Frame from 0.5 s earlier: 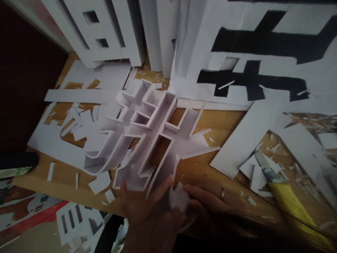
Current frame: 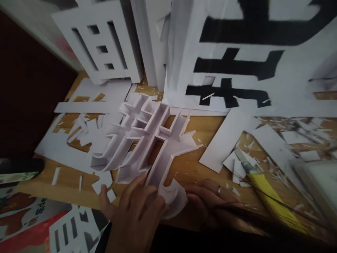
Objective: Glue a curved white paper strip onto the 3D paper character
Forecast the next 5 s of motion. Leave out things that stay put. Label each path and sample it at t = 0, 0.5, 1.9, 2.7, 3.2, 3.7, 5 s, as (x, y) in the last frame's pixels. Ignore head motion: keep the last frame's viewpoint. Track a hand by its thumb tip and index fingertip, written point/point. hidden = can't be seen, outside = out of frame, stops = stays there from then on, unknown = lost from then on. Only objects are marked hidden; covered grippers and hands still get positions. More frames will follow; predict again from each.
curved white paper strip: (170, 195) (163, 191) (175, 224) outside outside outside hidden
left hand: (156, 203)/(162, 204) (134, 188)/(146, 180) outside/(164, 227) outside outside outside unknown

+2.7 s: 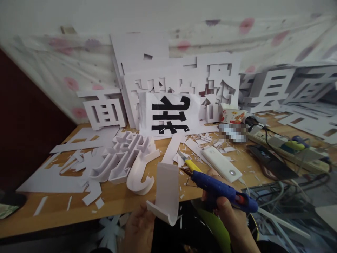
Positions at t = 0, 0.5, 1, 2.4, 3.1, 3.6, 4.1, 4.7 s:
curved white paper strip: (166, 196) (166, 196) (165, 196) hidden (158, 174) (158, 145) (158, 150) (151, 151)
blue hot glue gun: (222, 192) (221, 196) (220, 200) (220, 217) (211, 197) (208, 164) (214, 176) (211, 190)

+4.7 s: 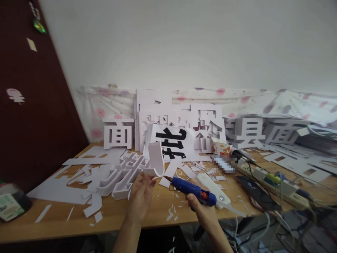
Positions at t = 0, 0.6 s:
right hand: (186, 192)/(191, 202) (181, 193)/(184, 202)

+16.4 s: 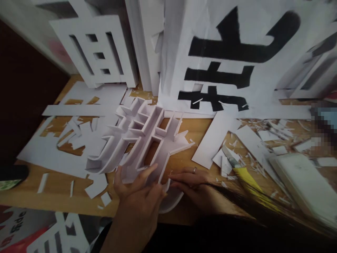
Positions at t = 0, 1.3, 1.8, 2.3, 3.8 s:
curved white paper strip: (165, 188) (163, 192) (164, 197) (162, 184) hidden
left hand: (160, 188)/(163, 197) (161, 193)/(162, 202) (160, 195)/(160, 204) (157, 188)/(158, 190) unknown

